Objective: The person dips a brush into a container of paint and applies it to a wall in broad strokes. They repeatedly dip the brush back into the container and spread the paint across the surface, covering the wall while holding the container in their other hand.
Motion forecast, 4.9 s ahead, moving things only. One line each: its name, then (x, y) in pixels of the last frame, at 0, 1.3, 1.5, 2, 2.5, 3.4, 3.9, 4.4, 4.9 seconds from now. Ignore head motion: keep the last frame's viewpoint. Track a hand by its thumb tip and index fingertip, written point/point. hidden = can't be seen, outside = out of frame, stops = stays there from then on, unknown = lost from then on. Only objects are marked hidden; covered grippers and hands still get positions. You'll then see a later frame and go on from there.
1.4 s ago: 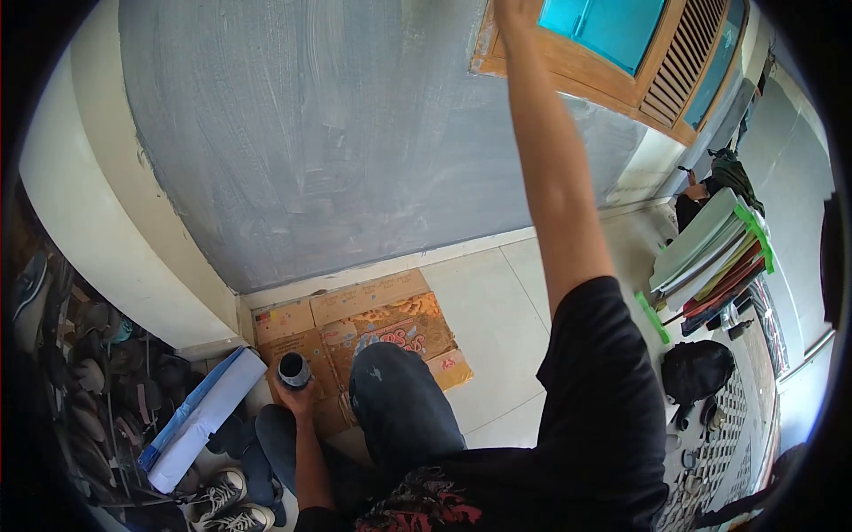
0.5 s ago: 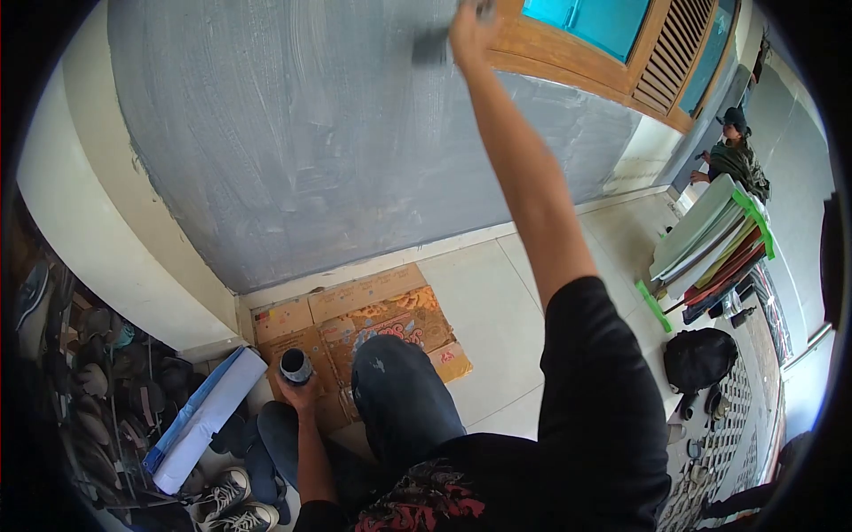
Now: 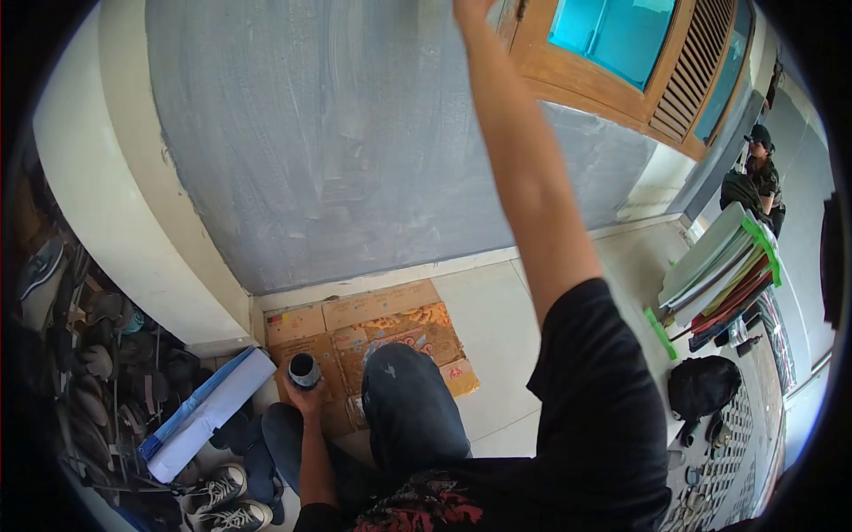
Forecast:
small gray paint container: (305, 370) (298, 375) (296, 376) (293, 376) (289, 374) (350, 340) stops
gray paint-covered paintbrush: hidden hidden (361, 158) (350, 196) (336, 226) (315, 278) (277, 148) (280, 202) (287, 297)

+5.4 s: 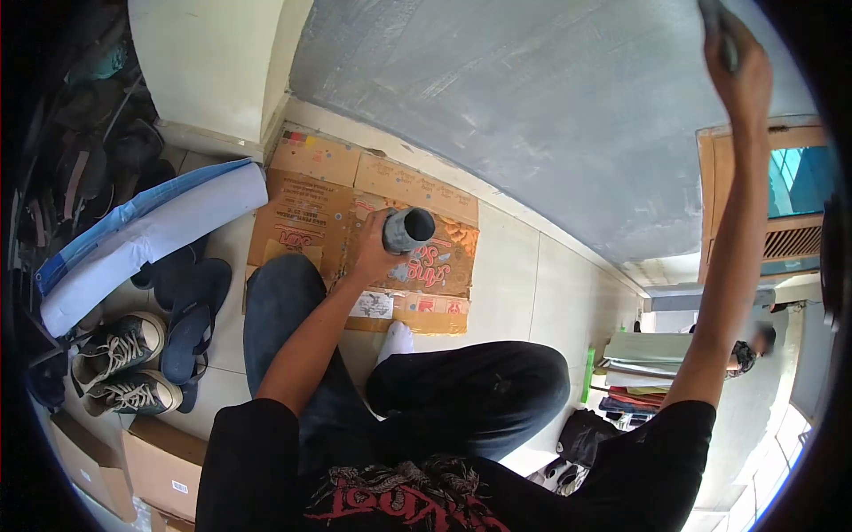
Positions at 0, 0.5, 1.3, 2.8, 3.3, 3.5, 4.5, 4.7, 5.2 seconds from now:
small gray paint container: (409, 230) (405, 228) (385, 217) (385, 216) (387, 217) (384, 217) (392, 207) stops
gray paint-covered paintbrush: (712, 19) (502, 89) (453, 166) (432, 186) (566, 158) (570, 157) (321, 62) outside (353, 5)
left hand: (407, 256)/(393, 211) (403, 253)/(390, 211) (389, 241)/(374, 205) (394, 241)/(376, 204) (395, 243)/(378, 205) (393, 242)/(373, 204) (390, 232)/(371, 191) stops
right hand: (708, 25)/outside (496, 148)/(485, 124) (443, 187)/(444, 178) (426, 218)/(420, 205) (549, 144)/(559, 148) (553, 158)/(559, 149) (338, 68)/(328, 52) outside (388, 21)/outside

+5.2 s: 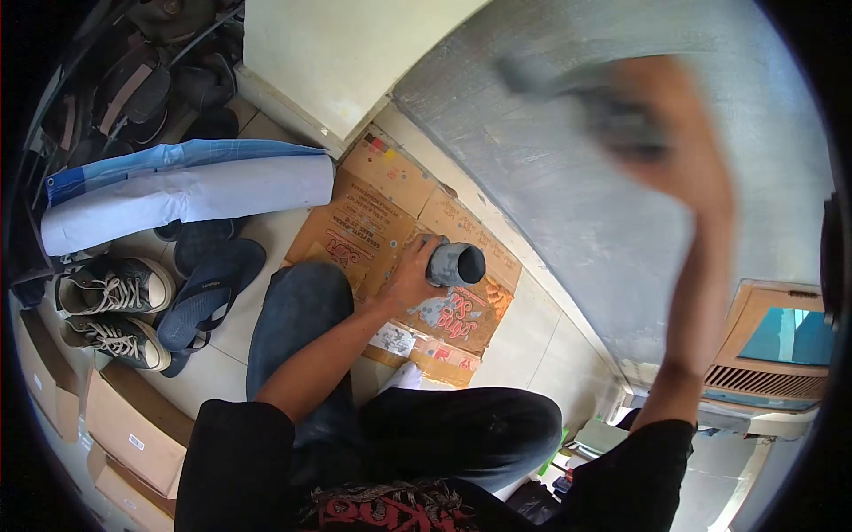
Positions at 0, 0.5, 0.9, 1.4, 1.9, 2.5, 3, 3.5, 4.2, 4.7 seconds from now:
gray paint-covered paintbrush: (572, 88) (592, 38) (583, 63) (572, 92) hidden (585, 79) (536, 123) (663, 83) (489, 155) (620, 150)
right hand: (596, 129)/(598, 88) (633, 66)/(629, 43) unknown

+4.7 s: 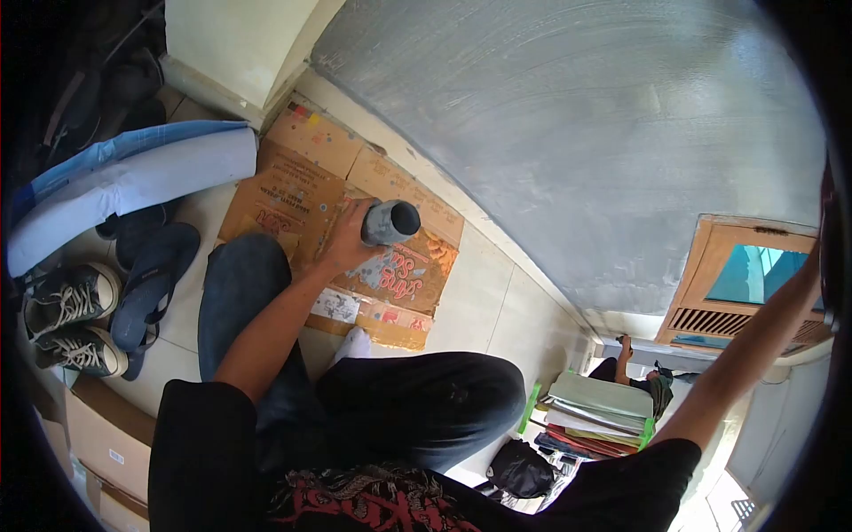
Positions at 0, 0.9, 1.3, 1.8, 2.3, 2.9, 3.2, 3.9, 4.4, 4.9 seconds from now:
small gray paint container: (391, 223) (388, 222) (389, 224) (393, 224) (390, 225) (390, 224) (389, 223) (389, 223) (385, 221) (381, 195)
gray paint-covered paintbrush: (535, 72) hidden (459, 123) (804, 161) (423, 125) (792, 187) (503, 175) (743, 242) (464, 183) (476, 193)
left hand: (382, 247)/(377, 202) (390, 250)/(380, 206) (383, 251)/(380, 207) (387, 251)/(382, 208) (383, 250)/(379, 207) (387, 251)/(379, 207) (384, 250)/(377, 205) (386, 249)/(383, 208) (377, 245)/(376, 205) (380, 222)/(375, 181)

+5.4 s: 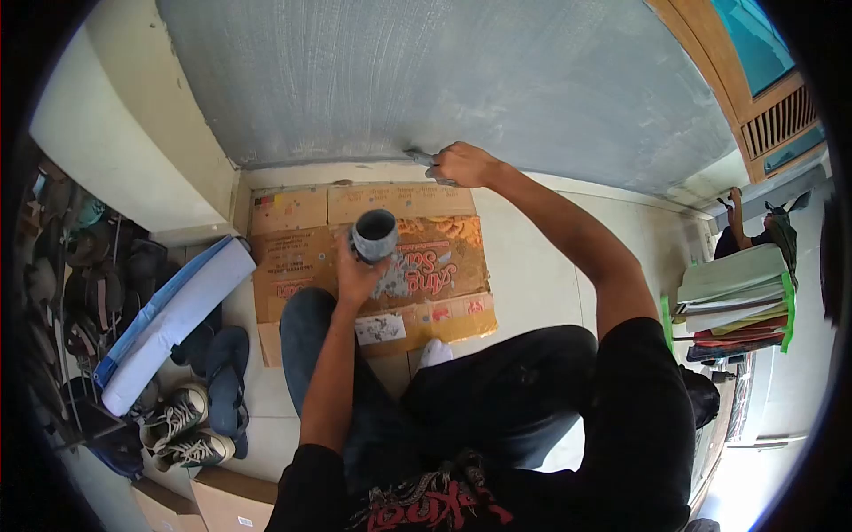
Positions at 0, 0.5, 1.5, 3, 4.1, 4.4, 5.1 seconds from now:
small gray paint container: (374, 234) (394, 219) (413, 219) (411, 241) (404, 236) stops
gray paint-covered paintbrush: (427, 160) (481, 116) (654, 11) (551, 218) (586, 100) (629, 115) (502, 148)
left hand: (389, 257)/(359, 226) (407, 240)/(382, 210) (429, 237)/(404, 211) (427, 263)/(402, 230) (418, 254)/(394, 225) stops
right hand: (445, 177)/(440, 173) outside (672, 32)/(666, 18) (575, 229)/(564, 224) (633, 126)/(600, 112) (663, 152)/(640, 134) (528, 146)/(505, 141)

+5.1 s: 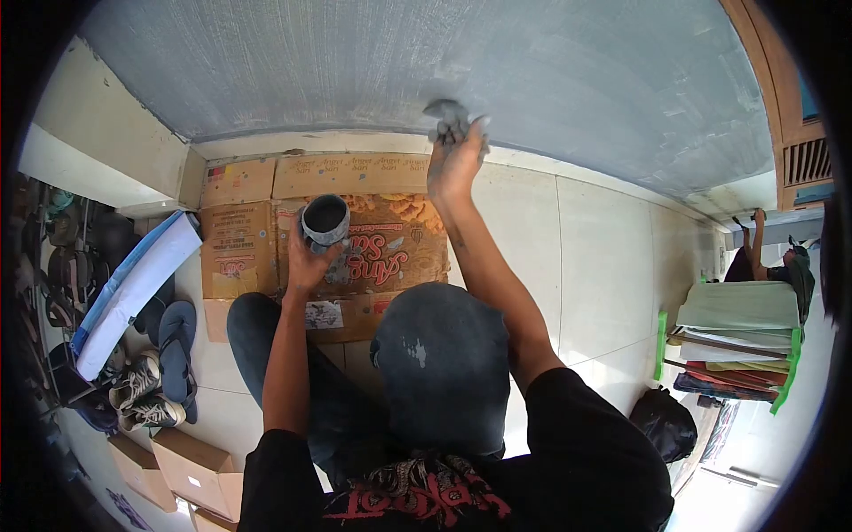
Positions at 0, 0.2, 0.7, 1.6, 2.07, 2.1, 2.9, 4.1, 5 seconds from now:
small gray paint container: (325, 221) (327, 221) (324, 221) (320, 220) (316, 219) (316, 218) (309, 216) (304, 242) (180, 146)
gray paint-covered paintbrush: (453, 120) (497, 59) (446, 161) (455, 114) (396, 98) (397, 89) (365, 129) hidden hidden
left hand: (340, 244)/(315, 210) (342, 245)/(317, 210) (341, 244)/(313, 208) (336, 245)/(309, 210) (332, 242)/(303, 208) (332, 241)/(303, 208) (325, 239)/(291, 208) (331, 260)/(288, 230) (278, 170)/(155, 110)
right hand: (488, 119)/(460, 110) (573, 84)/(517, 64) (476, 170)/(450, 161) (529, 159)/(479, 127) (435, 86)/(404, 84) (439, 77)/(404, 74) (388, 115)/(363, 117) unknown

